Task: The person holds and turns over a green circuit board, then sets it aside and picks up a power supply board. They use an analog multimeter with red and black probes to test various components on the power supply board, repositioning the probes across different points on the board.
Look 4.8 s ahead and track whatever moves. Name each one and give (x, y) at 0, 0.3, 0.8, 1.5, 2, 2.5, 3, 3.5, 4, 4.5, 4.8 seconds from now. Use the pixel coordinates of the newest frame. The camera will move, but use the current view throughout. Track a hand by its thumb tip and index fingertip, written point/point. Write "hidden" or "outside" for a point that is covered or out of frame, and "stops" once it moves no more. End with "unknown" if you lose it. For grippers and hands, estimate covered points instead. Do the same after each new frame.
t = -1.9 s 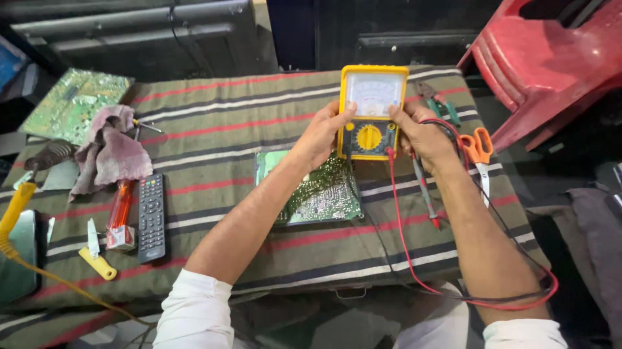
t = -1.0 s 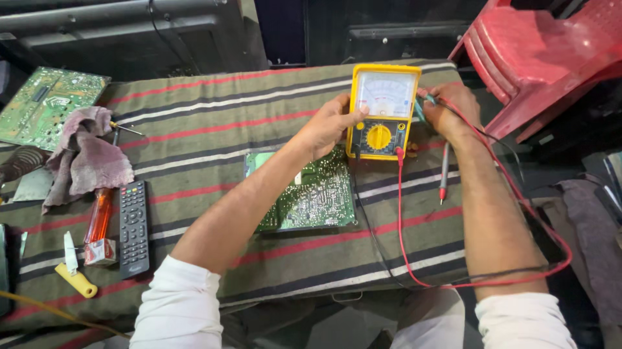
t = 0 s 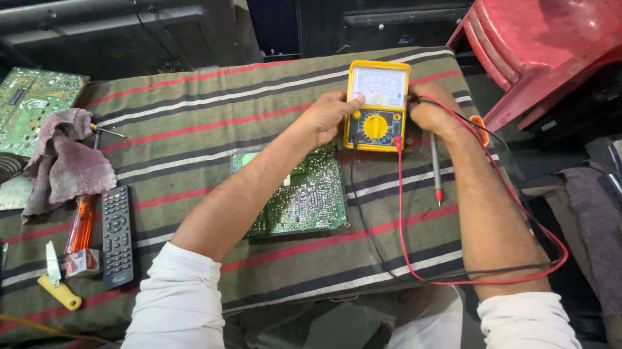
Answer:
red test probe with lead: (436, 171) (436, 171) (446, 178) (442, 188) (440, 188) (441, 190) (458, 161) (418, 163) (416, 180) (294, 278) (160, 276)
black test probe with lead: hidden hidden hidden (457, 168) (454, 169) (457, 170) (470, 154) (423, 160) (426, 183) (295, 301) (321, 204)
left hand: (366, 95)/(369, 98) (366, 97)/(364, 104) (373, 113)/(353, 106) (382, 133)/(370, 123) (376, 126)/(379, 121) (369, 128)/(391, 123) (295, 123)/(298, 116) (209, 130)/(211, 132) (236, 149)/(238, 144) (276, 268)/(287, 241) (165, 234)/(169, 196)
right hand: (405, 102)/(398, 97) (403, 100)/(400, 96) (402, 108)/(410, 100) (394, 123)/(399, 116) (392, 123)/(393, 116) (394, 126)/(390, 117) (459, 60)/(451, 70) (417, 97)/(412, 111) (420, 170)/(426, 180) (275, 332)/(264, 272) (329, 241)/(322, 215)

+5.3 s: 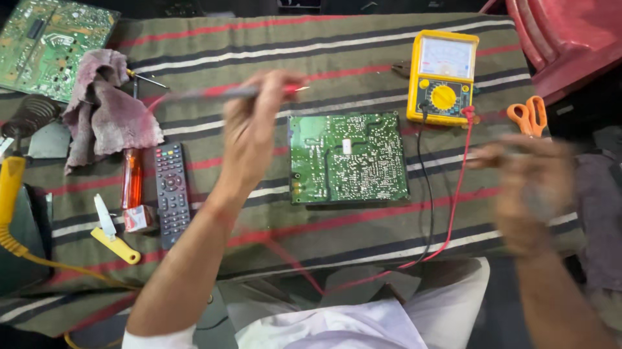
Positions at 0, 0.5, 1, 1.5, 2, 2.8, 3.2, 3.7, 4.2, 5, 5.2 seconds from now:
power supply circuit board with green underside: (348, 158) (347, 159) (332, 98) (330, 154) stops
red test probe with lead: (248, 92) (286, 96) (194, 70) (230, 165) (254, 86) (279, 106) (282, 106) (285, 107) stops
black test probe with lead: (520, 179) (425, 167) (428, 108) (404, 165) (405, 168) (385, 117) (384, 124) (381, 125) stops
left hand: (268, 83)/(293, 85) (308, 94)/(305, 109) (211, 50)/(255, 42) (254, 147)/(277, 146) (283, 82)/(278, 83) (307, 122)/(307, 117) (310, 121)/(310, 119) stops
right hand: (508, 168)/(507, 147) (401, 169)/(410, 144) (405, 107)/(401, 88) (402, 177)/(387, 153) (385, 179)/(387, 144) (362, 122)/(357, 117) (355, 129)/(351, 122) stops

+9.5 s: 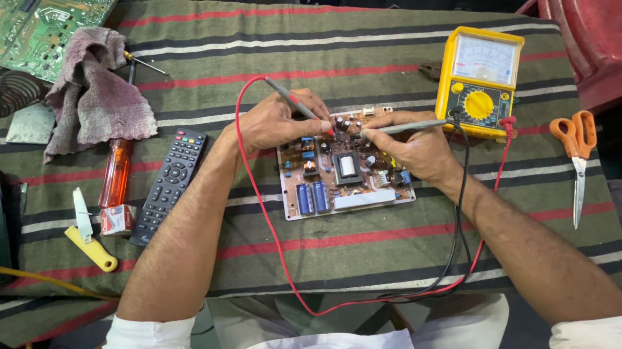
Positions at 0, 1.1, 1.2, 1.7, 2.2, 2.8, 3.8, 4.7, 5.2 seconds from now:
red test probe with lead: (299, 107) (301, 103) (305, 105) (314, 113) stops
black test probe with lead: (403, 127) (416, 121) stops
left hand: (327, 129)/(325, 127) (331, 124)/(329, 120) (334, 127)/(330, 120) (341, 138)/(337, 128) stops
right hand: (369, 136)/(367, 130) (382, 127)/(378, 129) stops

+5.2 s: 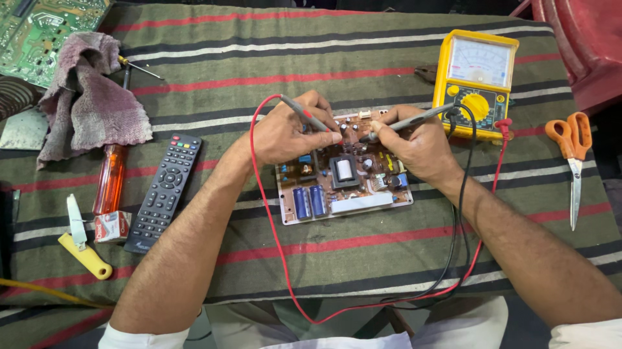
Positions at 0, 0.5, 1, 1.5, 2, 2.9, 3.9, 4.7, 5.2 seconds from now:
red test probe with lead: (309, 117) (310, 117) (296, 98) (297, 100) (298, 102) (299, 103) (299, 104) (321, 122) (330, 130)
black test probe with lead: (409, 121) (410, 118) (413, 118) (414, 119) (406, 126) (399, 131) (398, 131) (425, 123) (422, 130)
left hand: (337, 142)/(335, 133) (338, 142)/(336, 133) (326, 119)/(323, 119) (328, 122)/(323, 122) (325, 126)/(320, 123) (327, 127)/(318, 125) (326, 127)/(317, 123) (348, 144)/(348, 138) (352, 149)/(353, 142)
right hand: (375, 128)/(378, 132) (375, 127)/(378, 132) (381, 122)/(381, 132) (380, 122)/(381, 132) (372, 133)/(369, 127) (366, 139)/(362, 129) (366, 139)/(362, 129) (388, 132)/(391, 138) (385, 135)/(390, 140)

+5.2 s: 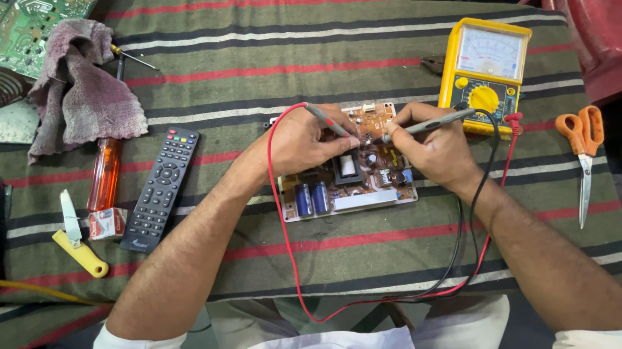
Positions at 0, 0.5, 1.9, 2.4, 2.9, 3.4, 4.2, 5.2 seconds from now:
red test probe with lead: (332, 124) (332, 124) (336, 126) (333, 128) (328, 128) (331, 127) (335, 126) (349, 141)
black test probe with lead: (429, 124) (426, 127) (432, 115) (424, 118) (424, 114) (421, 115) (423, 111) (438, 128)
left hand: (355, 144)/(356, 137) (355, 144)/(356, 137) (361, 150)/(359, 141) (359, 149)/(360, 140) (359, 153)/(360, 143) (360, 152)/(360, 142) (362, 152)/(362, 144) (377, 157)/(380, 147)
right hand: (390, 129)/(395, 135) (388, 131)/(392, 135) (396, 125)/(400, 136) (390, 128)/(398, 138) (390, 129)/(397, 137) (388, 126)/(398, 139) (390, 120)/(396, 135) (405, 145)/(406, 147)

